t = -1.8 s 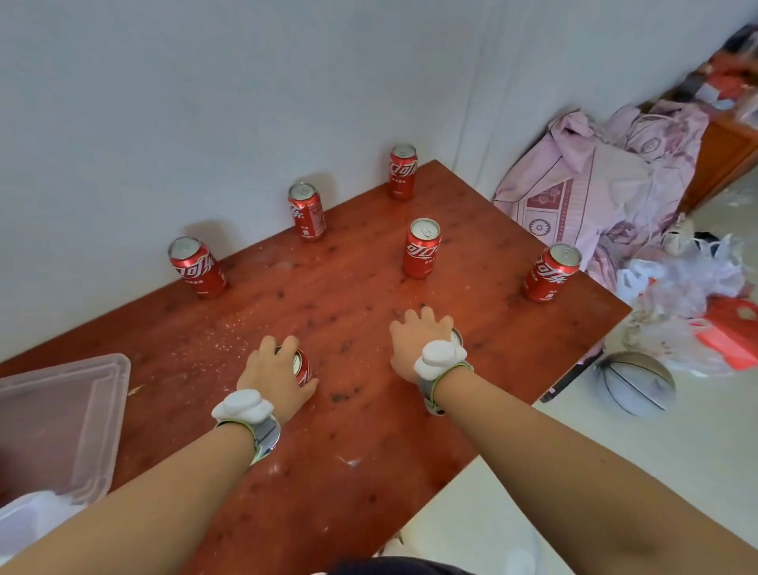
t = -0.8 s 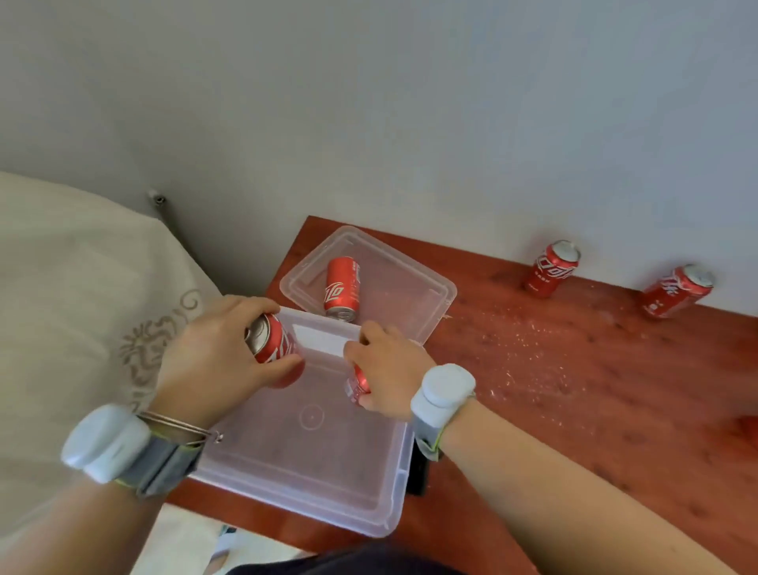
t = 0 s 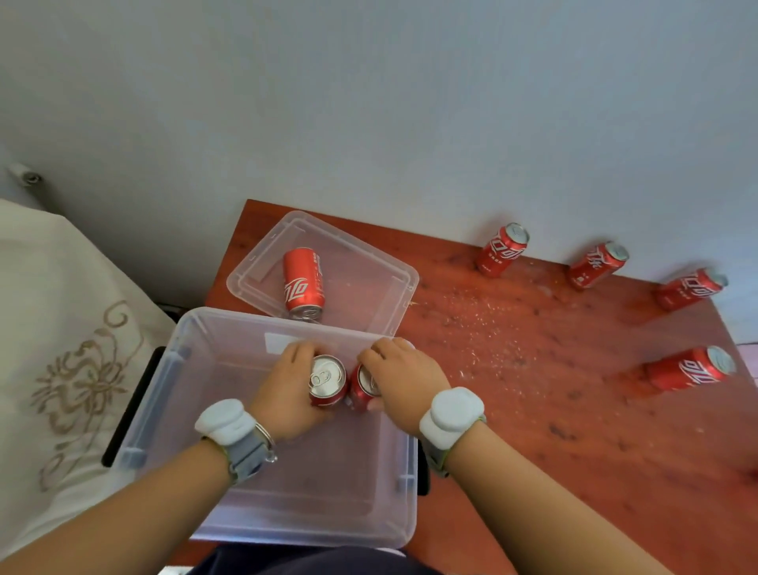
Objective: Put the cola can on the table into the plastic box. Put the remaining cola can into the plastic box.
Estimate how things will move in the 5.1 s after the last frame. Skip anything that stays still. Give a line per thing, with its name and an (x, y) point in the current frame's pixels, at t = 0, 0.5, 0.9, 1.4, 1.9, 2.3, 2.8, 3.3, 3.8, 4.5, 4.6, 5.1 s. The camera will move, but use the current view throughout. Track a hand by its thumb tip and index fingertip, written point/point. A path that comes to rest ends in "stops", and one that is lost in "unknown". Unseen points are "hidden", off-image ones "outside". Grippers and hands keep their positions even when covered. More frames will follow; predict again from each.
red cola can: (303, 282) (303, 282) (308, 279) (393, 242) (378, 292) (215, 314) (163, 346) (220, 359) (227, 367) stops
red cola can: (502, 249) (502, 249) (502, 249) (509, 240) (472, 268) (350, 254) (276, 366) (280, 362) hidden hidden hidden hidden
red cola can: (689, 369) (689, 369) (689, 369) (689, 369) (689, 369) (689, 369) (689, 369) (689, 369) (689, 369) (689, 369) (689, 367) (651, 401)
left hand: (333, 417)/(325, 356) (342, 345)/(323, 333) (337, 284)/(302, 266) (417, 254)/(387, 218) (405, 307)/(373, 265) (255, 336)/(218, 270) (195, 371)/(174, 301) (231, 391)/(224, 352) (326, 362)/(302, 296) outside/(750, 365) outside (713, 424)/(710, 399)
right hand: (373, 394)/(364, 354) (378, 416)/(366, 324) (387, 398)/(369, 317) (478, 255)/(489, 232) (483, 281)/(475, 251) (347, 273)/(366, 207) (278, 381)/(255, 342) (301, 394)/(286, 355) (400, 362)/(399, 333) outside outside outside

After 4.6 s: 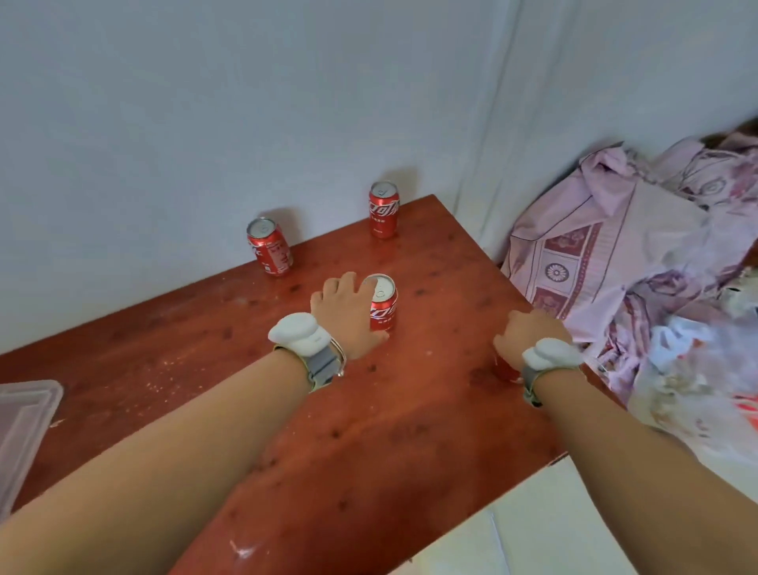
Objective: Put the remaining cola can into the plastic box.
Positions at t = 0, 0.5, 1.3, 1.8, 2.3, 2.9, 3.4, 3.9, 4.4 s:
red cola can: (381, 302) (380, 351) outside outside outside outside stops
red cola can: (508, 363) (505, 355) outside outside outside outside stops
red cola can: (270, 247) (270, 247) (270, 247) (270, 247) (270, 247) (270, 247) (270, 247) (281, 248) (146, 350)
red cola can: (384, 210) (384, 210) (384, 210) (384, 210) (384, 210) (384, 210) (381, 211) (381, 223) (244, 270)
left hand: (389, 331)/(373, 274) (392, 361)/(387, 334) outside outside outside outside (270, 280)/(246, 253) (299, 259)/(285, 234) (173, 355)/(125, 297)
right hand: (505, 335)/(514, 333) (497, 331)/(510, 328) outside outside outside (161, 400)/(146, 385) (362, 209)/(388, 187) (372, 235)/(376, 205) (241, 294)/(224, 245)

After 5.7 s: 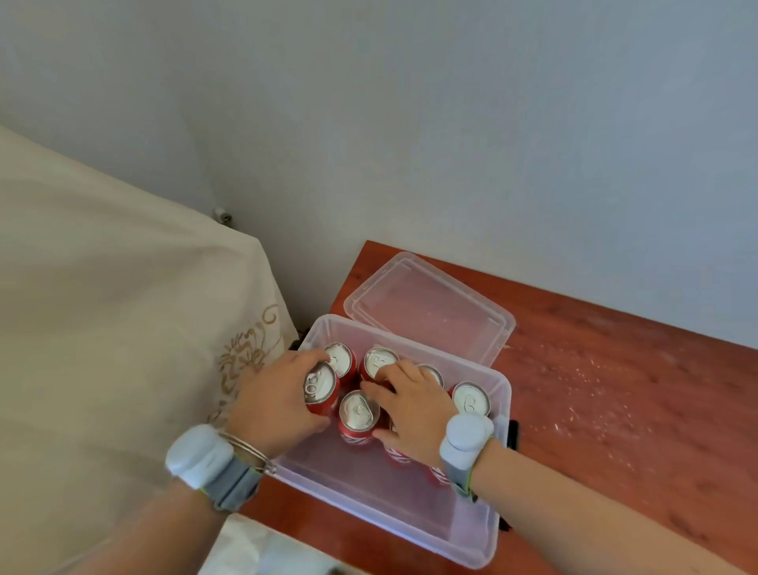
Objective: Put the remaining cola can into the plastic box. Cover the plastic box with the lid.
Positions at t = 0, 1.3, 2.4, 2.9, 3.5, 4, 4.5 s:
clear plastic lid: (430, 308) (427, 308) (384, 423) (385, 432) (383, 428) (387, 421) (385, 420)
left hand: (337, 419)/(333, 353) (395, 354)/(370, 320) (283, 377)/(277, 358) (313, 392)/(281, 380) (308, 379)/(285, 367) (377, 379)/(367, 341) (379, 382)/(367, 341)
right hand: (372, 431)/(363, 381) (457, 298)/(473, 280) (351, 374)/(360, 325) (363, 379)/(371, 331) (385, 368)/(404, 314) (446, 406)/(515, 364) (432, 428)/(488, 351)

